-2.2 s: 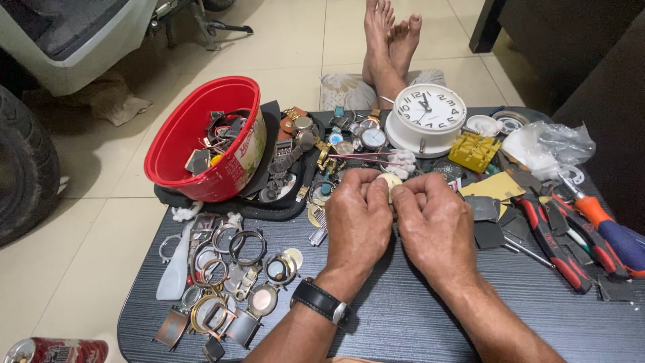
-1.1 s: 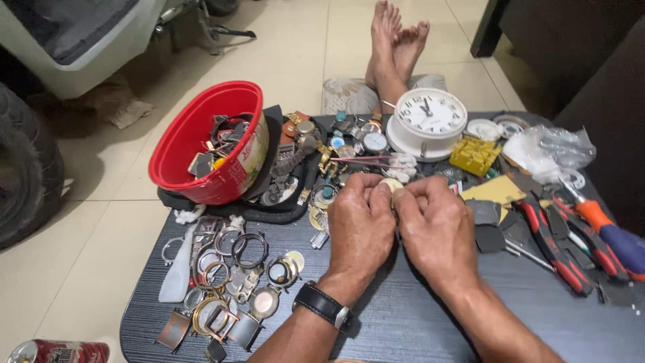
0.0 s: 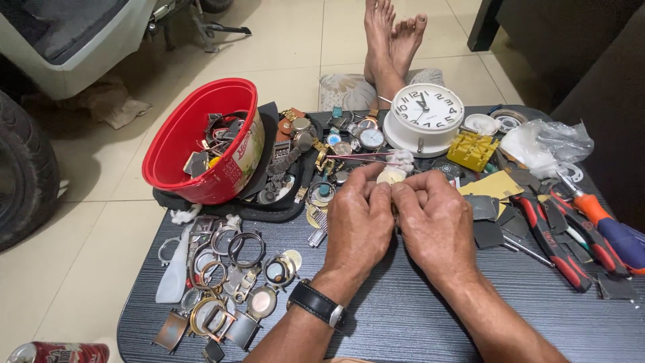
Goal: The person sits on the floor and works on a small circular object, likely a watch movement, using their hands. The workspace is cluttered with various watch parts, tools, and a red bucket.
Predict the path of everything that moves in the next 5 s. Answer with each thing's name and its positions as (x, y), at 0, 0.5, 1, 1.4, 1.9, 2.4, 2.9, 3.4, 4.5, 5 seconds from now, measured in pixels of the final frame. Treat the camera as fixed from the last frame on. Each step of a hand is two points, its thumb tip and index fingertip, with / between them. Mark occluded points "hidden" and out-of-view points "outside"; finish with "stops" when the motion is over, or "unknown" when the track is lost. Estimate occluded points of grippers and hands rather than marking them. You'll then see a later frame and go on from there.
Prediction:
left hand: (382, 190)/(385, 168) (379, 190)/(388, 180) (375, 188)/(383, 179) (375, 183)/(368, 164) (365, 181)/(371, 173) (369, 181)/(375, 174) (371, 184)/(379, 176) (371, 182)/(381, 176) (375, 185)/(386, 180) (373, 183)/(378, 179)

